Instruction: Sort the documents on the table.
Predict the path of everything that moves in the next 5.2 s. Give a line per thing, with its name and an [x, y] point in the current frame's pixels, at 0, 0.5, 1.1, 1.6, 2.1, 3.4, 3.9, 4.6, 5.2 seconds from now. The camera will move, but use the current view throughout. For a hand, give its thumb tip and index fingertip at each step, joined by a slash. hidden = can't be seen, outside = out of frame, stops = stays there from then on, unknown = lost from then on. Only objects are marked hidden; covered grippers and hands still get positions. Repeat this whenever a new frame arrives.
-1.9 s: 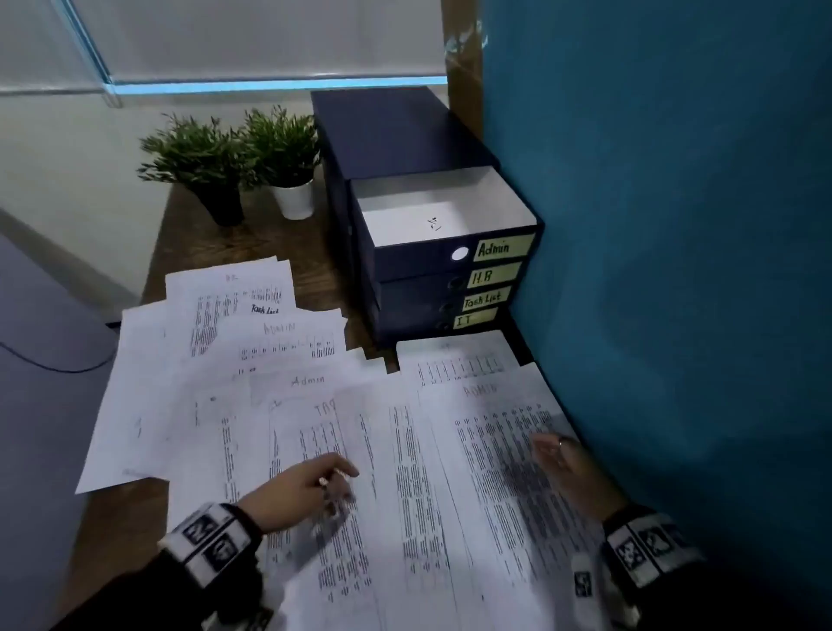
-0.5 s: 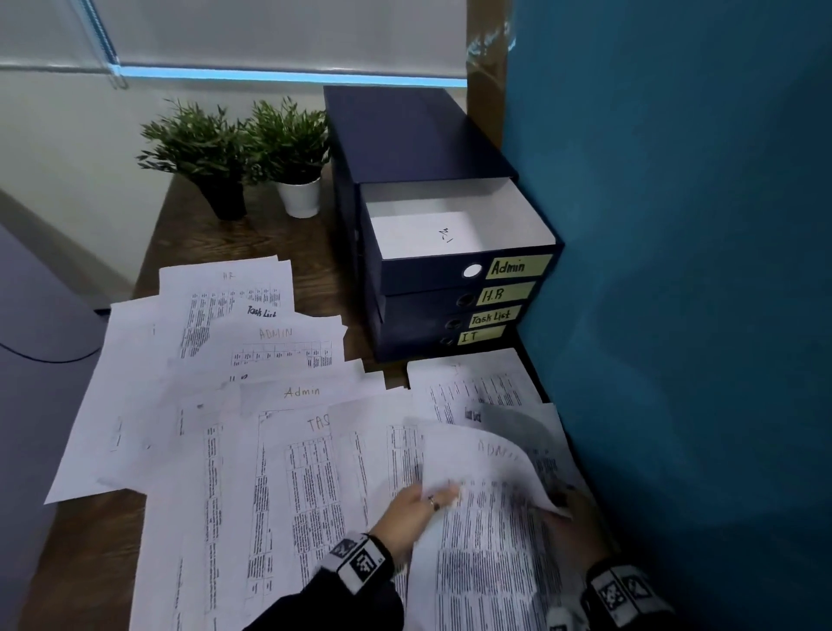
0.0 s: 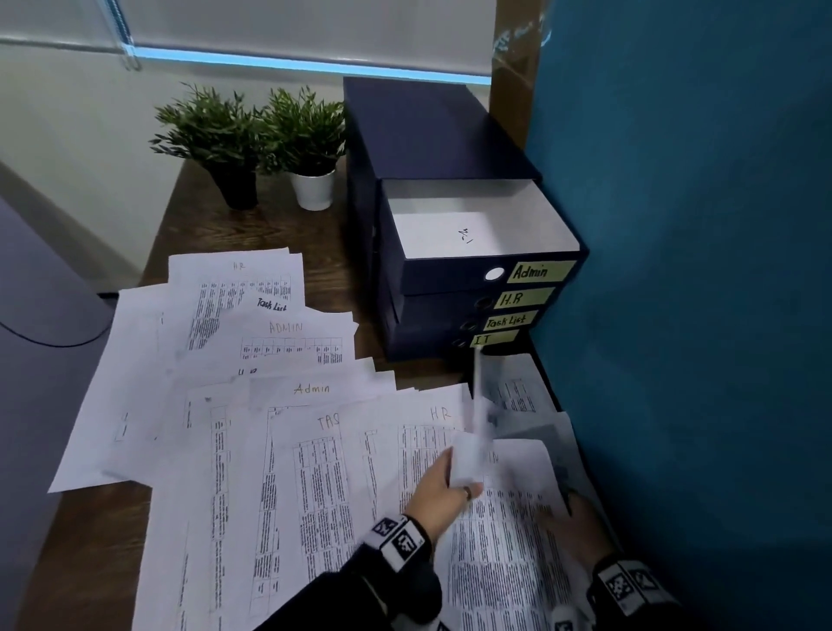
sheet headed ADMIN in yellow: [507, 553] [494, 552] [494, 550] [495, 551] [477, 549] [411, 519] [404, 518] [368, 474] [278, 437]
sheet headed Admin in yellow: [309, 394] [309, 394] [309, 394] [309, 394] hidden hidden [272, 454] [212, 404] [243, 275]
sheet headed HR in yellow: [410, 455] [398, 449] [396, 490] [396, 490] hidden hidden hidden hidden hidden
sheet headed TASK LIST in yellow: [322, 494] [322, 494] [322, 494] [299, 479] [309, 479] [317, 428] stops
left hand: [483, 483]/[475, 450] [406, 468]/[380, 435] [371, 467]/[368, 435] [370, 452]/[369, 460] [262, 424]/[289, 404] [281, 467]/[270, 466] [238, 447]/[245, 436] [205, 389]/[198, 344] [189, 412]/[160, 343]
right hand: [533, 512]/[533, 499] [530, 508]/[533, 496] [527, 507]/[529, 496] [524, 507]/[528, 500] [518, 483]/[509, 467] [443, 481]/[443, 461] [443, 476]/[441, 460] [424, 392]/[450, 414] [314, 380]/[330, 351]

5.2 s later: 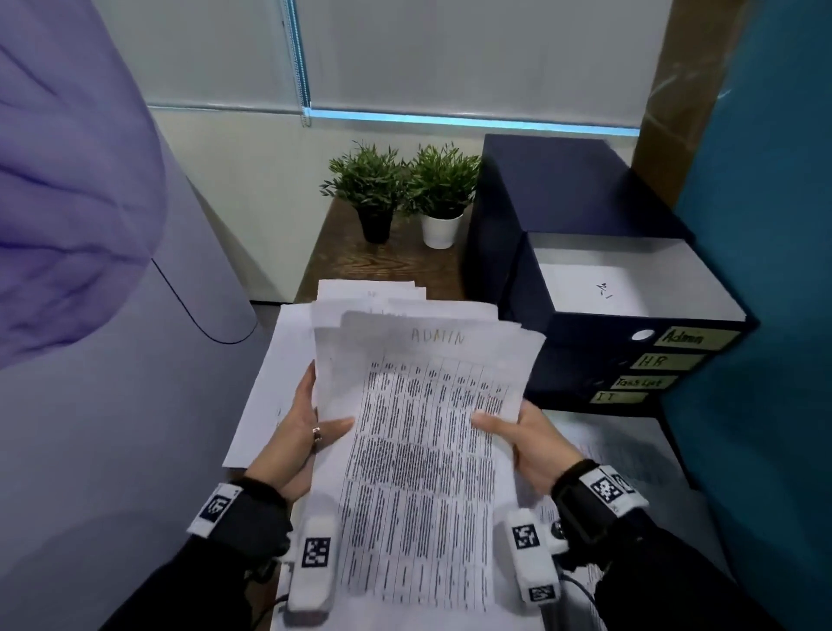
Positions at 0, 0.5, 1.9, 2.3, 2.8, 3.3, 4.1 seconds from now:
sheet headed ADMIN in yellow: [422, 462] [446, 492] [482, 545] [479, 542] [477, 539] [480, 535] [484, 526]
sheet headed ADMIN in yellow: [411, 369] [411, 369] [411, 369] [411, 369] [411, 369] [411, 369] [437, 374]
sheet headed IT: [414, 427] [414, 427] [414, 427] [414, 438] [385, 464] [391, 440] [391, 440]
sheet headed H.R. in black: [357, 404] [357, 404] [357, 404] [357, 404] [357, 404] [385, 396] [412, 399]
left hand: [353, 424]/[336, 360] [367, 504]/[394, 482] [366, 437]/[321, 408] [373, 470]/[386, 453] [380, 446]/[389, 441] [367, 410]/[365, 396] [383, 385]/[380, 369]
right hand: [468, 416]/[468, 388] [474, 464]/[485, 454] [509, 511]/[517, 493] [509, 509]/[512, 491] stops

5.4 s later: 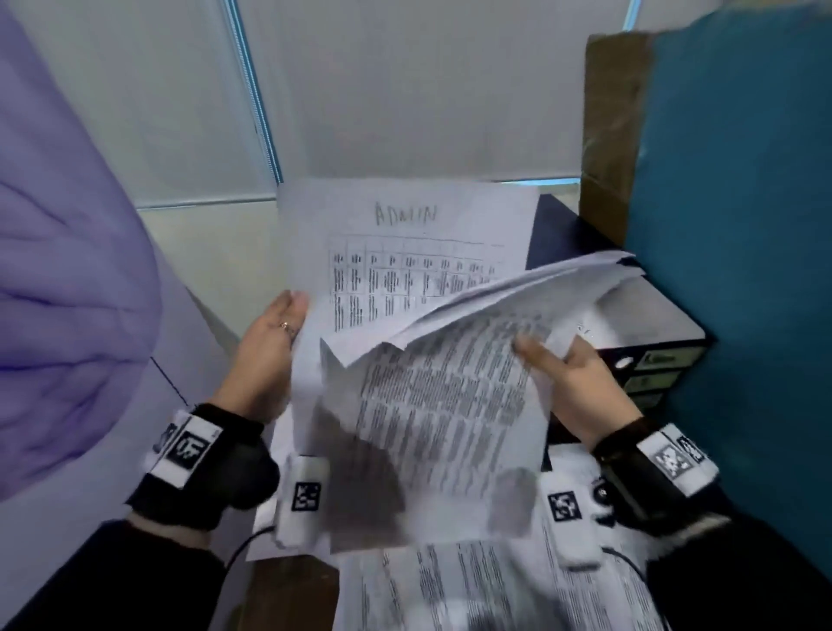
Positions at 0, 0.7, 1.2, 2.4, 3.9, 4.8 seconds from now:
sheet headed ADMIN in yellow: [435, 403] [443, 426] [440, 402] [400, 331] [387, 363] [387, 363]
sheet headed HR in yellow: [345, 375] [345, 375] [345, 375] [362, 390] [392, 432] [406, 418]
sheet headed Task List in black: hidden hidden hidden [415, 407] [432, 451] [439, 446]
left hand: [301, 289]/[312, 287] [419, 448]/[405, 443] [388, 410]/[389, 410] [355, 438]/[350, 415] [369, 467]/[342, 452] [380, 459]/[375, 455]
right hand: [516, 339]/[498, 320] [481, 437]/[488, 424] [482, 407]/[481, 407] [400, 359]/[399, 356] [470, 478]/[472, 454] [466, 425]/[480, 420]

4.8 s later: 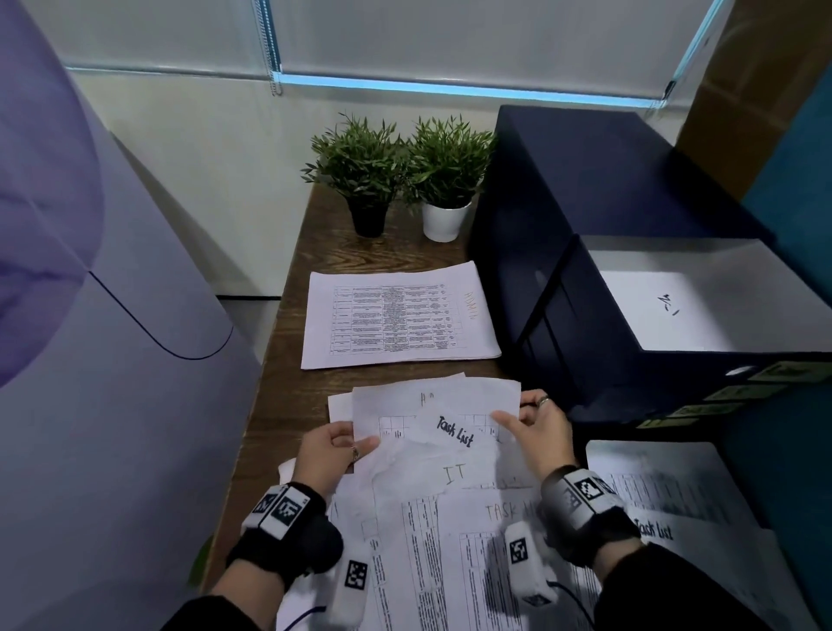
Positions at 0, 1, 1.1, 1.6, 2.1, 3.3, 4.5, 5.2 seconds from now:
sheet headed HR in yellow: [422, 410] [442, 445] [445, 464] [450, 396] [499, 402] [454, 574] [451, 576] [443, 577]
sheet headed HR in yellow: hidden hidden hidden hidden hidden [599, 629] outside outside
sheet headed Task List in black: [454, 432] [471, 451] [468, 450] [455, 444] [455, 444] hidden hidden hidden
left hand: [378, 441]/[372, 433] [369, 465]/[391, 448] [386, 492]/[391, 477] [315, 446]/[319, 432] [402, 396]/[333, 277] [402, 579]/[387, 577] [403, 584]/[383, 580] [400, 584]/[374, 560]
right hand: [490, 411]/[510, 407] [517, 448]/[530, 420] [514, 447]/[516, 404] [534, 353]/[536, 355] [799, 264]/[783, 253] [592, 561]/[588, 515] [580, 555]/[546, 479] [628, 540]/[633, 559]

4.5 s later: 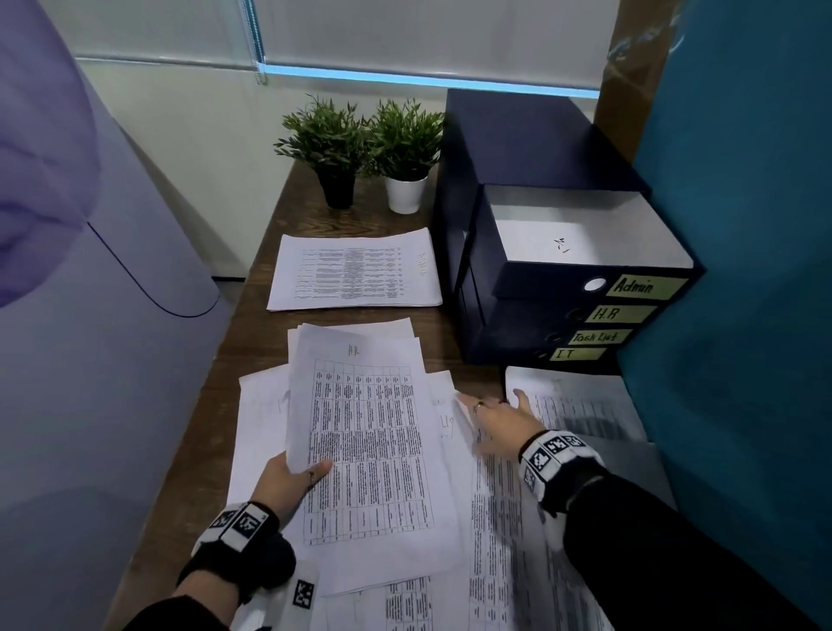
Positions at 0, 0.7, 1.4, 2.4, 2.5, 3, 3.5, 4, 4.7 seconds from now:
sheet headed HR in yellow: [368, 449] [367, 455] [342, 352] [396, 367] [390, 373] [375, 365] [357, 323] [347, 310] [343, 318]
sheet headed HR in yellow: [494, 514] [509, 514] [352, 487] [396, 367] [390, 373] [375, 365] [357, 323] [347, 310] [343, 318]
sheet headed Admin in black: [268, 313] [268, 313] [268, 313] [268, 313] [268, 313] [268, 313] [268, 313] [268, 313] [337, 399]
left hand: [332, 459]/[317, 459] [329, 459]/[314, 449] [324, 435]/[325, 435] [347, 405]/[345, 397] [335, 394]/[329, 390] [237, 344]/[264, 383] [296, 428]/[299, 409] [297, 453]/[297, 428] [273, 436]/[296, 448]
right hand: [482, 446]/[462, 392] [503, 416]/[496, 419] [330, 368]/[323, 366] [422, 374]/[424, 357] [443, 350]/[447, 365] [425, 382]/[416, 383] [384, 346]/[390, 349] [372, 311]/[373, 330] [453, 411]/[438, 407]

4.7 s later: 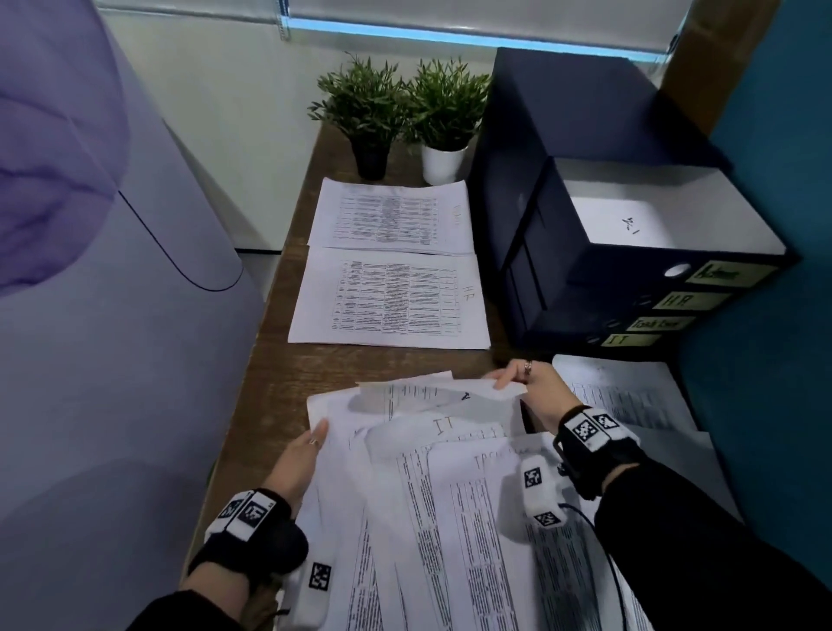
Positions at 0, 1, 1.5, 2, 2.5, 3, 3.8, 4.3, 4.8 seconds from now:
sheet headed Admin in black: [435, 394] [426, 377] [497, 299] [479, 422] [474, 466] stops
sheet headed Task List in black: [682, 462] [682, 462] [682, 462] [682, 462] [682, 462] [714, 518] [744, 525] [703, 516] [728, 508]
sheet with printed table: [624, 394] [624, 394] [624, 394] [624, 394] [624, 394] [624, 394] [624, 394] [626, 397] [663, 400]
left hand: [327, 419]/[349, 431] [291, 389]/[306, 397] [342, 308]/[324, 233] [433, 393]/[433, 381] [445, 453]/[431, 441] [442, 454]/[431, 440] [438, 449]/[430, 436] stops
right hand: [509, 398]/[499, 394] [495, 353]/[490, 354] [582, 204]/[567, 219] [633, 315]/[589, 328] [573, 485]/[619, 461] [574, 484]/[603, 452] [656, 450]/[662, 469] [572, 466]/[589, 432] [644, 457]/[640, 412]

